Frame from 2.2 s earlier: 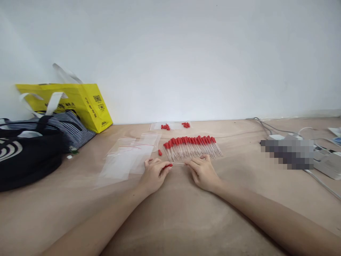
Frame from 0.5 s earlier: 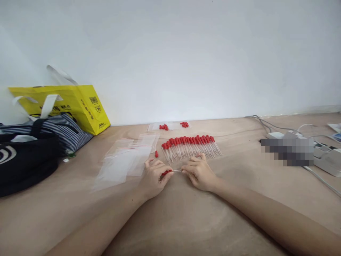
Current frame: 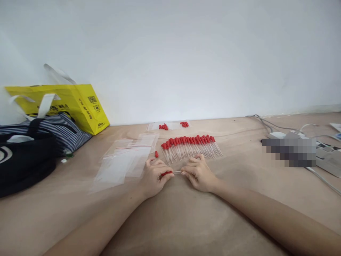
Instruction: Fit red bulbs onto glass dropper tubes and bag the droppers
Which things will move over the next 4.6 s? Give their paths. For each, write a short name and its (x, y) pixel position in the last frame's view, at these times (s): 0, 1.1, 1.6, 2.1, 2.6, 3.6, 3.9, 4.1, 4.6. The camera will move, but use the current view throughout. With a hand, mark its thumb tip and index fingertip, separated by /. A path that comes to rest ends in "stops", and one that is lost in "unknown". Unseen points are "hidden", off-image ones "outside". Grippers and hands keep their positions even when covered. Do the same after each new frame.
red rubber bulb: (157, 154) (157, 154) (151, 153) (157, 161) (171, 166) (172, 172) (172, 171) (171, 173) (169, 173)
glass dropper tube: hidden hidden hidden (178, 159) (181, 164) (181, 170) (180, 170) (181, 171) (178, 171)
left hand: (173, 174)/(173, 176) (157, 158)/(158, 156) (150, 156)/(150, 149) (160, 161)/(160, 161) (171, 168)/(174, 167) (175, 172)/(176, 174) (174, 171)/(176, 174) (175, 173)/(175, 176) (174, 174)/(174, 177)
right hand: (184, 173)/(183, 176) (172, 148)/(173, 148) (161, 156)/(164, 153) (183, 162)/(182, 164) (189, 168)/(183, 169) (193, 170)/(186, 173) (193, 171)/(185, 173) (191, 171)/(185, 174) (182, 172)/(179, 175)

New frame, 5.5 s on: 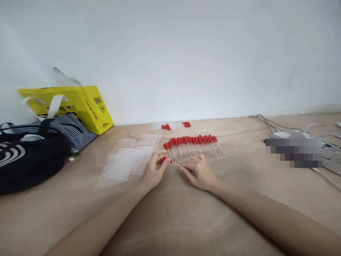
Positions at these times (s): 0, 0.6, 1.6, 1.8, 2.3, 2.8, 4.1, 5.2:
red rubber bulb: (167, 159) (163, 144) stops
glass dropper tube: (177, 165) (166, 155) (167, 152) stops
clear zip bag: hidden hidden hidden hidden (141, 157) (174, 173) (174, 171) (174, 170)
glass dropper with red bulb: hidden hidden hidden hidden hidden hidden (190, 142) (197, 151)
left hand: (169, 161)/(169, 155) (167, 145)/(165, 140) (176, 157)/(175, 147) (166, 157)/(164, 153) (144, 158)/(146, 156) (174, 186)/(177, 176) (172, 176)/(172, 161) (173, 175)/(175, 160)
right hand: (182, 169)/(182, 172) (188, 163)/(187, 163) (180, 151)/(188, 137) (184, 152)/(187, 142) (192, 161)/(192, 155) (194, 169)/(192, 168) (187, 142)/(190, 143) (197, 148)/(200, 140)

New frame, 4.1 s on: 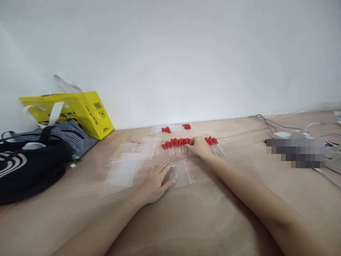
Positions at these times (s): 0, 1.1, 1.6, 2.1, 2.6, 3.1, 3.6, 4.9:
glass dropper with red bulb: (191, 145) (198, 155) (187, 171) (177, 176) (178, 175) (178, 175) (178, 175) hidden
glass dropper with red bulb: hidden hidden hidden hidden hidden (179, 145) (186, 142) (178, 175)
left hand: (174, 181)/(174, 165) (175, 179)/(176, 164) (177, 183)/(179, 166) (172, 182)/(175, 165) (168, 187)/(175, 175) (167, 187)/(174, 176) (166, 188)/(174, 177) (168, 187)/(171, 171)
right hand: (188, 145)/(191, 146) (198, 151)/(201, 143) (194, 171)/(192, 166) (188, 169)/(190, 164) (186, 143)/(186, 142) (180, 141)/(182, 140) (185, 136)/(185, 135) (191, 175)/(190, 176)

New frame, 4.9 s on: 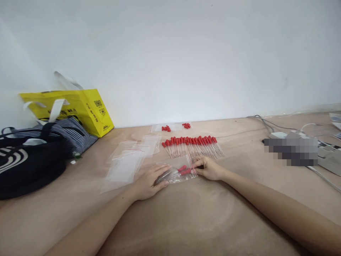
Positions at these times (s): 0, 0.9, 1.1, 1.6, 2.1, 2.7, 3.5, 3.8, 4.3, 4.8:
glass dropper with red bulb: hidden hidden (174, 150) (186, 151) (198, 162) (205, 153) (199, 159) (189, 169) (179, 171) hidden
right hand: (191, 172)/(190, 173) (168, 154)/(176, 152) (170, 156)/(176, 154) (191, 159)/(198, 165) (201, 171)/(209, 174) (205, 148)/(205, 141) (203, 153)/(207, 153) (193, 168)/(195, 167) (189, 168)/(189, 168) (188, 141)/(187, 143)

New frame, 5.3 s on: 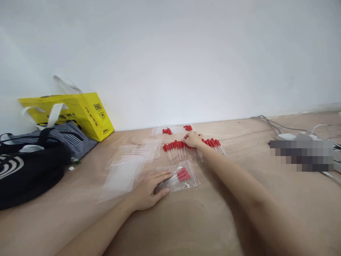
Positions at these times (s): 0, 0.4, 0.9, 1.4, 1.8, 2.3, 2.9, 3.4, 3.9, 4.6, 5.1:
glass dropper with red bulb: (186, 143) (206, 146) (204, 163) (190, 180) (182, 178) hidden hidden hidden hidden hidden hidden
glass dropper with red bulb: hidden hidden hidden hidden hidden hidden (192, 145) (196, 141) (211, 160) (189, 178) (178, 184)
right hand: (182, 139)/(184, 141) (211, 134)/(213, 136) (210, 154)/(212, 158) (197, 180)/(196, 179) (192, 175)/(195, 174) (188, 175)/(197, 176) (188, 139)/(190, 140) (196, 130)/(197, 132) (218, 149)/(218, 153) (196, 179)/(192, 178) (190, 189)/(192, 185)

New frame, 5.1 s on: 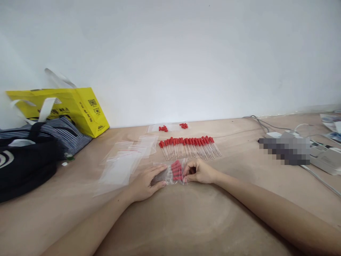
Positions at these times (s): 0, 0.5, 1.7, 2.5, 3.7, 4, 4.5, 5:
clear zip bag: (172, 173) (169, 173) (161, 159) (163, 159) (162, 159) (161, 159) (162, 164) (171, 150)
left hand: (165, 183)/(169, 167) (156, 174)/(164, 165) (156, 172)/(158, 173) (163, 171)/(167, 169) (158, 170)/(162, 170) (147, 172)/(151, 173) (147, 160)/(148, 155) (139, 161)/(134, 156)
right hand: (184, 182)/(186, 179) (187, 169)/(183, 170) (174, 164)/(177, 168) (172, 165)/(173, 168) (174, 164)/(174, 168) (174, 163)/(173, 166) (180, 168)/(170, 169) (189, 159)/(183, 159)

